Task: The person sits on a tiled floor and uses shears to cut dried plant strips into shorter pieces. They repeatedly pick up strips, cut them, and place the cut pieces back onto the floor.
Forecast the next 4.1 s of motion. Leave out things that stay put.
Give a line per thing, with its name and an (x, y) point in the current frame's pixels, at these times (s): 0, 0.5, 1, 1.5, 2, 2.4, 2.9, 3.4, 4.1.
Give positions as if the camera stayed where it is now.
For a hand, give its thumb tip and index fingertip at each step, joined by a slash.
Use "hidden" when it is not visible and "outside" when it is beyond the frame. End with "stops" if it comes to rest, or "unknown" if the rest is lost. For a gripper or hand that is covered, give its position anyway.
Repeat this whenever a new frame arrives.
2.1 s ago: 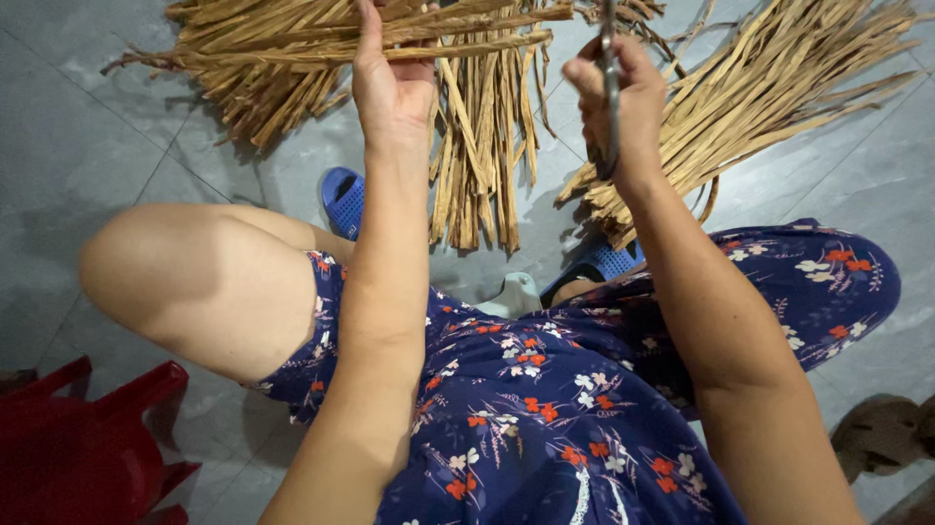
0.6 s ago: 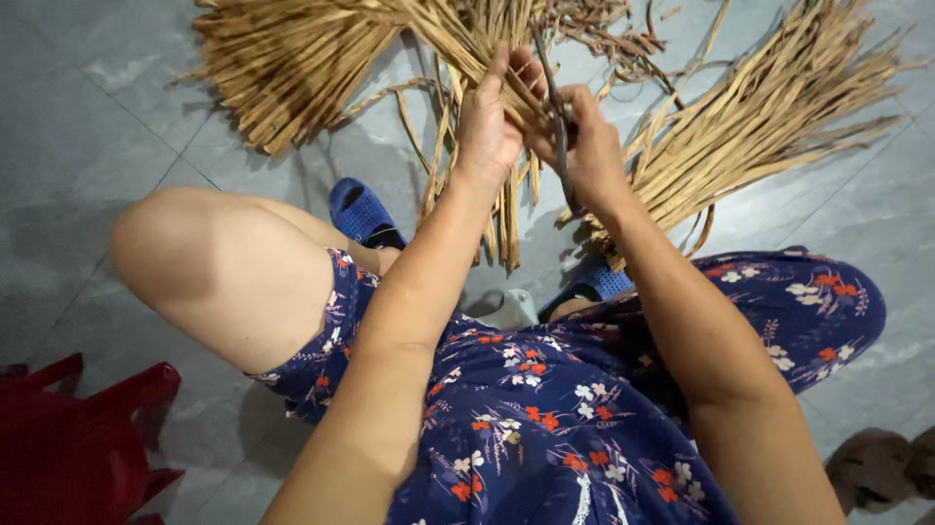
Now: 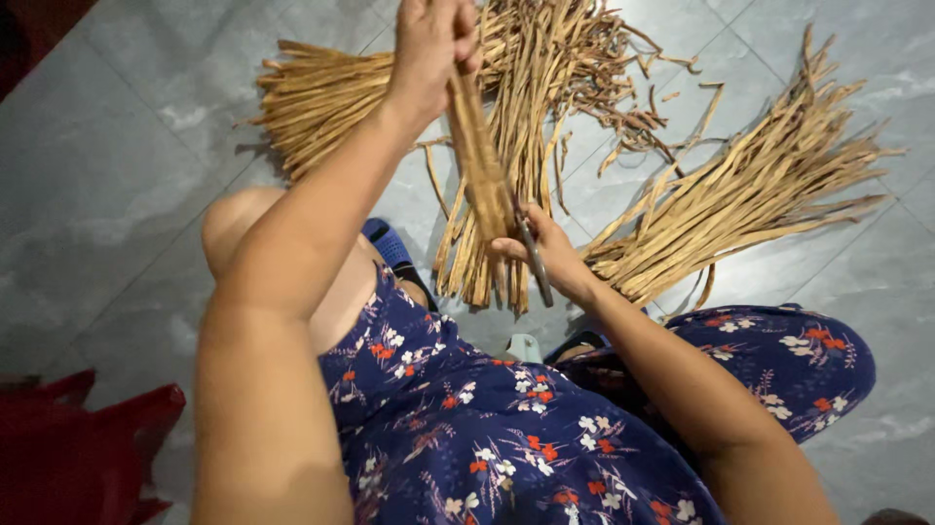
metal shears: (524, 233) (649, 160) (684, 141) (730, 138) (764, 157) (624, 179) (634, 163) (684, 166) (712, 157)
bunch of dried plant strips: (467, 117) (500, 79) (552, 141) (544, 160) (489, 111) (496, 117) (500, 117) (467, 95) (474, 108)
left hand: outside/(460, 14) (518, 79)/(521, 62) (572, 151)/(547, 159) (569, 172)/(540, 176) (510, 113)/(495, 136) (513, 124)/(515, 114) (505, 128)/(514, 121) (478, 102)/(471, 119) (472, 122)/(482, 121)
right hand: (492, 241)/(503, 220) (609, 173)/(638, 148) (636, 135)/(681, 111) (687, 119)/(725, 109) (735, 129)/(758, 122) (590, 194)/(611, 171) (600, 179)/(614, 168) (660, 165)/(664, 155) (683, 154)/(687, 152)

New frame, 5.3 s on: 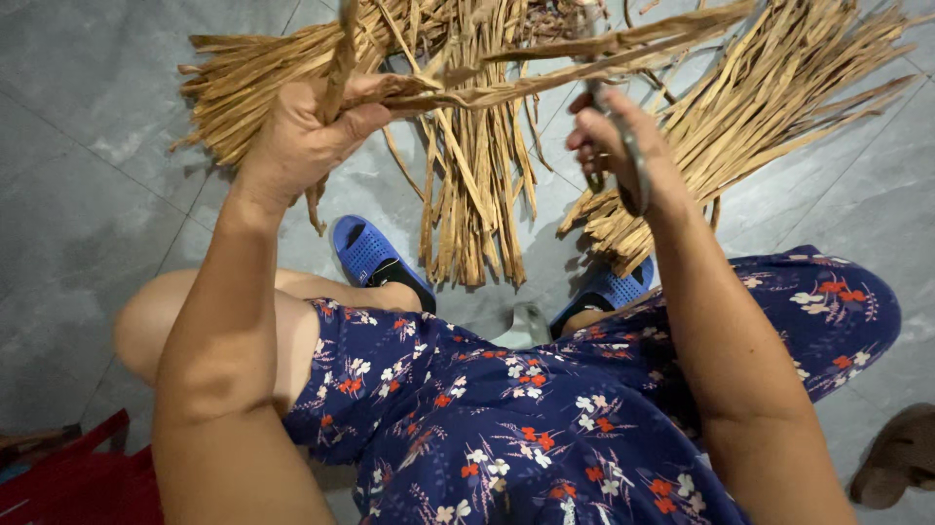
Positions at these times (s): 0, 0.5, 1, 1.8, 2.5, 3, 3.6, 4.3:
metal shears: (603, 99) (601, 93) (718, 49) (720, 55) (508, 127) (729, 100) outside (906, 166)
bunch of dried plant strips: (394, 95) (410, 136) (416, 136) (384, 127) (477, 138) (666, 149) (710, 161) (700, 165)
left hand: (383, 116)/(399, 89) (404, 150)/(418, 123) (392, 152)/(413, 123) (376, 141)/(393, 114) (454, 11)/(456, 52) (673, 211)/(641, 86) (686, 208)/(684, 171) (672, 223)/(654, 180)
right hand: (577, 108)/(574, 107) (581, 114)/(572, 94) (698, 46)/(692, 38) (688, 40)/(693, 38) (461, 172)/(489, 106) (724, 36)/(724, 45) outside outside

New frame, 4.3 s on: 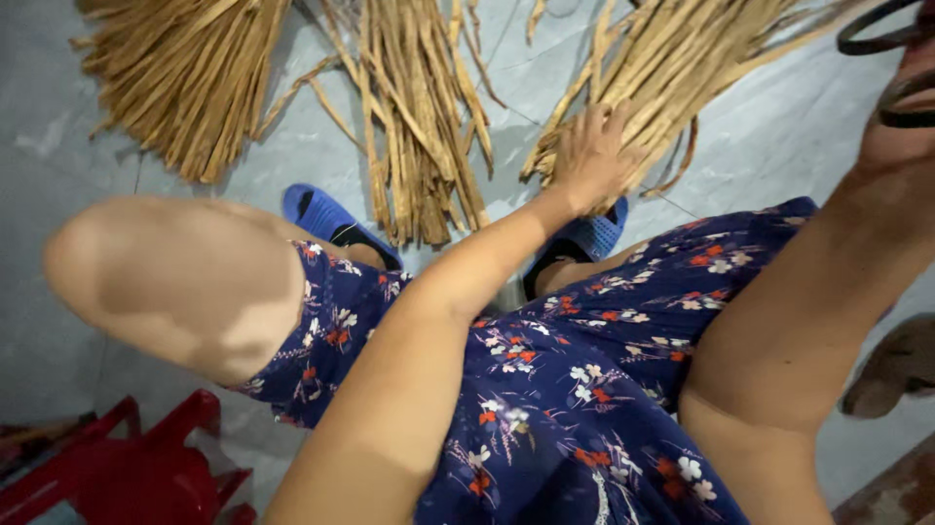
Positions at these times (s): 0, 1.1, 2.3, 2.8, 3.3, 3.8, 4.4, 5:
metal shears: (897, 61) outside outside outside outside outside outside outside
bunch of dried plant strips: hidden (375, 77) (337, 82) (333, 96) (317, 89) (332, 98) (173, 94) (212, 87)
left hand: (638, 147)/(614, 98) (386, 97)/(374, 79) (348, 83)/(335, 75) (343, 85)/(335, 84) (321, 87)/(311, 62) (322, 74)/(318, 55) (218, 62)/(220, 60) (280, 89)/(279, 86)

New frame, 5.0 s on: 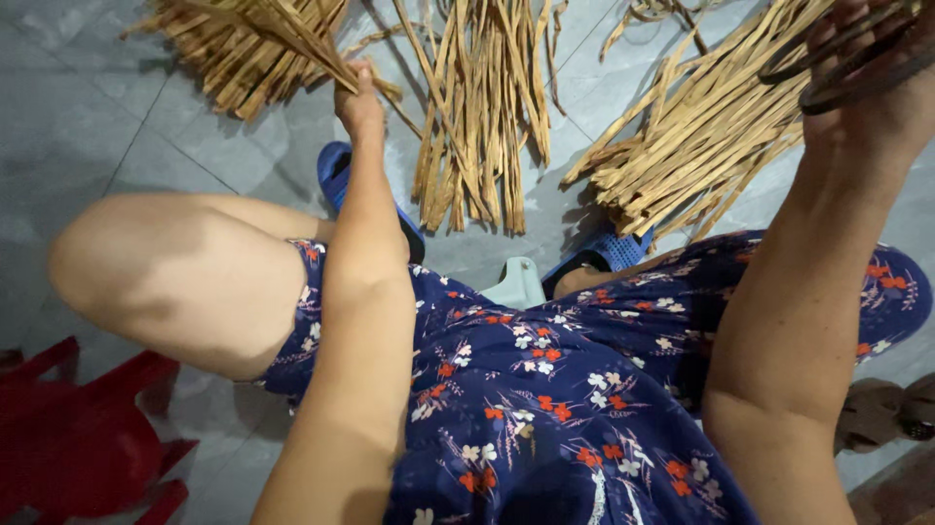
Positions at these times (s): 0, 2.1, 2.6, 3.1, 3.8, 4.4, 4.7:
metal shears: (850, 61) (621, 77) (640, 68) (563, 83) (551, 115) (748, 19) (671, 25)
bunch of dried plant strips: (299, 36) outside outside (521, 5) outside outside outside
right hand: (933, 16)/(895, 24) (583, 88)/(585, 84) (582, 78)/(618, 46) (506, 121)/(535, 84) (514, 108)/(527, 93) (679, 31)/outside (612, 69)/outside

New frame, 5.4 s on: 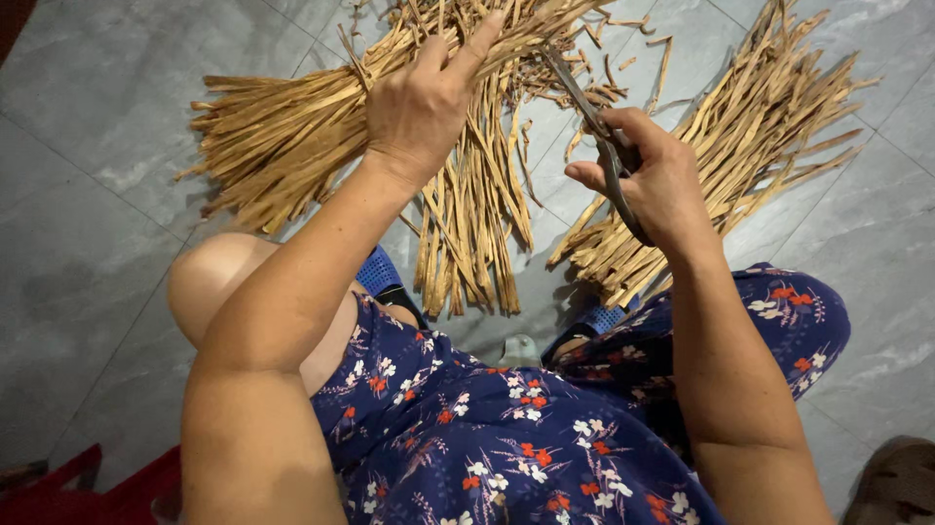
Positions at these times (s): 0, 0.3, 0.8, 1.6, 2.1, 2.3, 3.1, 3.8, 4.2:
metal shears: (596, 128) (596, 131) (596, 126) (682, 120) (634, 124) (640, 118) (694, 109) (700, 105) (704, 104)
bunch of dried plant strips: (475, 66) (478, 68) (514, 92) (463, 81) (489, 91) (501, 103) (415, 88) (408, 125) (395, 117)
left hand: (470, 64)/(498, 16) (446, 58)/(494, 14) (482, 83)/(519, 37) (491, 77)/(491, 55) (506, 104)/(496, 103) (515, 120)/(498, 115) (446, 90)/(456, 105) (418, 146)/(419, 162) (403, 140)/(410, 155)
right hand: (566, 173)/(595, 128) (570, 177)/(602, 132) (564, 172)/(602, 126) (634, 115)/(661, 92) (590, 147)/(615, 113) (594, 137)/(616, 112) (667, 103)/(671, 96) (666, 105)/(673, 104) (671, 99)/(678, 96)

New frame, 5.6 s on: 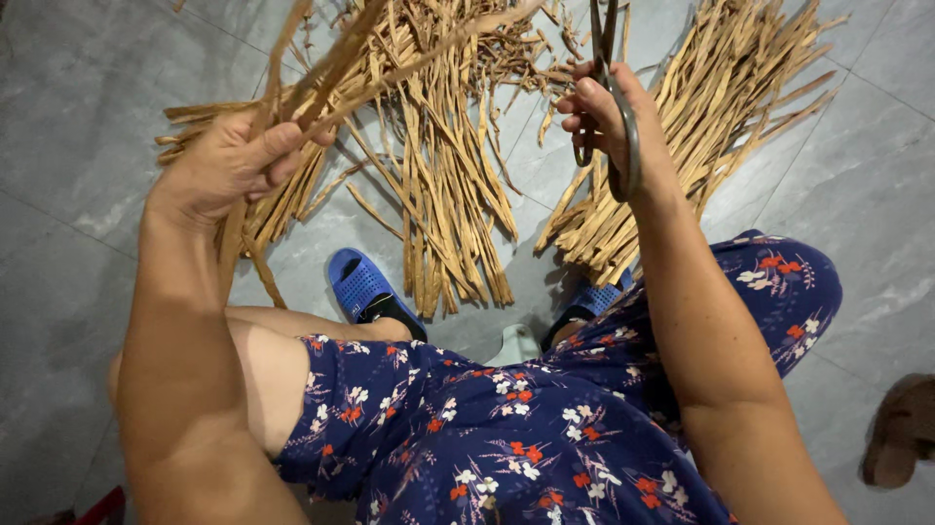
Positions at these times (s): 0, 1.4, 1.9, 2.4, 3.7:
metal shears: (603, 80) (489, 125) (630, 88) hidden (796, 126)
bunch of dried plant strips: (285, 117) (462, 110) (589, 146) (672, 119) hidden
right hand: (583, 80)/(579, 74) (450, 162)/(459, 109) (599, 61)/(617, 43) unknown

